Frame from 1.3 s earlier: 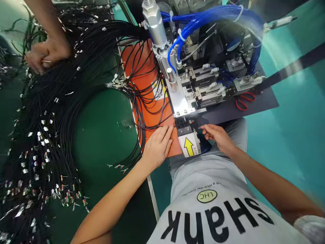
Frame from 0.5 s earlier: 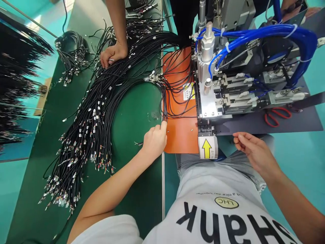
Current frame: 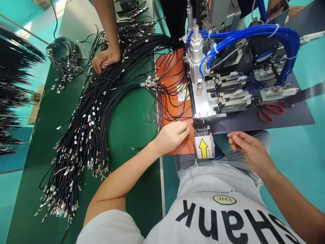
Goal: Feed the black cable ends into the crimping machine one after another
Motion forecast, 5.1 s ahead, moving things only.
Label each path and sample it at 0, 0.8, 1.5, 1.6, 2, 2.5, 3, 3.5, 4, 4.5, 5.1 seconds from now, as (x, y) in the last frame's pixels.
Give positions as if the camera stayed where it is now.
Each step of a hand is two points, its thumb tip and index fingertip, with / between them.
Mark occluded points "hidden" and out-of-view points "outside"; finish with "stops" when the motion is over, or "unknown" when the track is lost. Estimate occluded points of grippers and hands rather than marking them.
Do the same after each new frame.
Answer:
black cable with stripped wire ends: (165, 117) (165, 120) (170, 120) (170, 120) (172, 119) (174, 119) stops
left hand: (188, 134)/(189, 132) (193, 144)/(192, 141) (205, 137)/(207, 137) (205, 136)/(206, 135) (206, 137)/(206, 135) (206, 129)/(204, 132) (208, 132)/(208, 133) (208, 133)/(205, 133) stops
right hand: (233, 136)/(229, 137) (202, 142)/(201, 141) (209, 136)/(211, 136) (208, 138)/(210, 137) (210, 135)/(211, 135) (209, 135)/(210, 139) stops

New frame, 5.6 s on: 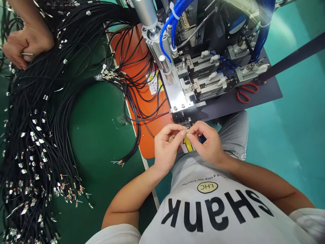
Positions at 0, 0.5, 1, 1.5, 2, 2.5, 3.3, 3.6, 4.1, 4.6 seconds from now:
left hand: (186, 132)/(184, 131) (186, 131)/(184, 134) (186, 130)/(184, 134) (186, 131)/(184, 134) (186, 131)/(184, 134) (187, 131)/(184, 134) (183, 142)/(194, 143) (181, 129)/(184, 125) (178, 124)/(186, 119) (179, 126)/(186, 119)
right hand: (189, 134)/(190, 138) (190, 132)/(190, 134) (189, 132)/(189, 133) (188, 132)/(189, 133) (188, 132)/(189, 133) (188, 131)/(187, 132) (191, 133)/(193, 139) (191, 121)/(194, 124) (190, 115)/(192, 118) (190, 116)/(192, 119)

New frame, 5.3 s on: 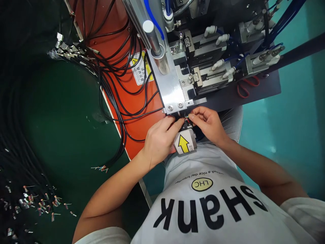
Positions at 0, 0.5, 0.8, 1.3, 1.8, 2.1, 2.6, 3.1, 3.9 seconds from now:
right hand: (188, 116)/(191, 118) (189, 117)/(191, 119) (191, 117)/(192, 119) (190, 117)/(191, 119) (192, 114)/(192, 115) (189, 116)/(190, 118) (188, 116)/(190, 118) (189, 116)/(189, 117) (192, 122)/(190, 124)

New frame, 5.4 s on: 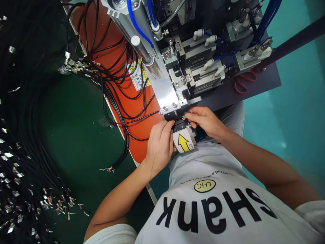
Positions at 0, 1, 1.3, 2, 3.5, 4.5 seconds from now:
black cable with stripped wire ends: (125, 125) (118, 141) (117, 127) stops
black cable with stripped wire ends: hidden hidden hidden (96, 140) (107, 138) (110, 137)
left hand: (172, 135)/(176, 121) (160, 145)/(165, 130) (159, 134)/(157, 116) (123, 157)/(138, 148) (178, 146)/(183, 141) (179, 142)/(184, 142)
right hand: (184, 113)/(187, 119) (203, 115)/(199, 119) (201, 120)/(197, 123) (213, 127)/(207, 128) (192, 140)/(191, 135) (186, 139)/(189, 138)

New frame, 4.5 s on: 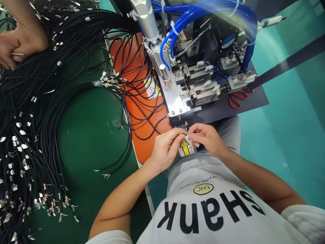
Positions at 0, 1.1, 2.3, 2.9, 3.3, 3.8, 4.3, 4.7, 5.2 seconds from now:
right hand: (189, 135)/(190, 136) (183, 136)/(187, 137) (189, 134)/(184, 130) (184, 134)/(186, 134) (185, 134)/(185, 131) (187, 135)/(184, 132) (185, 134)/(186, 135) (185, 135)/(186, 130) (185, 132)/(186, 133)

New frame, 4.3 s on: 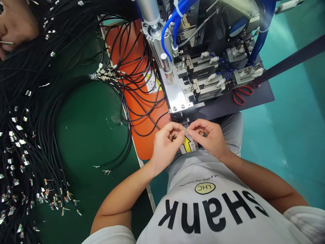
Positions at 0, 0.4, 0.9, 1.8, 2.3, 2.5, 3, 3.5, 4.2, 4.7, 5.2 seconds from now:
black cable with stripped wire ends: (131, 123) (131, 123) (131, 124) (131, 123) (131, 124) (131, 124) (132, 123) (134, 120) stops
left hand: (187, 131)/(184, 133) (187, 131)/(184, 133) (187, 132)/(184, 133) (186, 130)/(185, 133) (187, 131)/(184, 133) (186, 130)/(184, 133) (183, 135)/(185, 131) (178, 124)/(183, 119) stops
right hand: (188, 132)/(189, 132) (188, 132)/(188, 128) (188, 129)/(189, 131) (193, 129)/(188, 129) (189, 132)/(186, 129) (188, 132)/(186, 130) (194, 126)/(193, 129) (189, 116)/(191, 119) stops

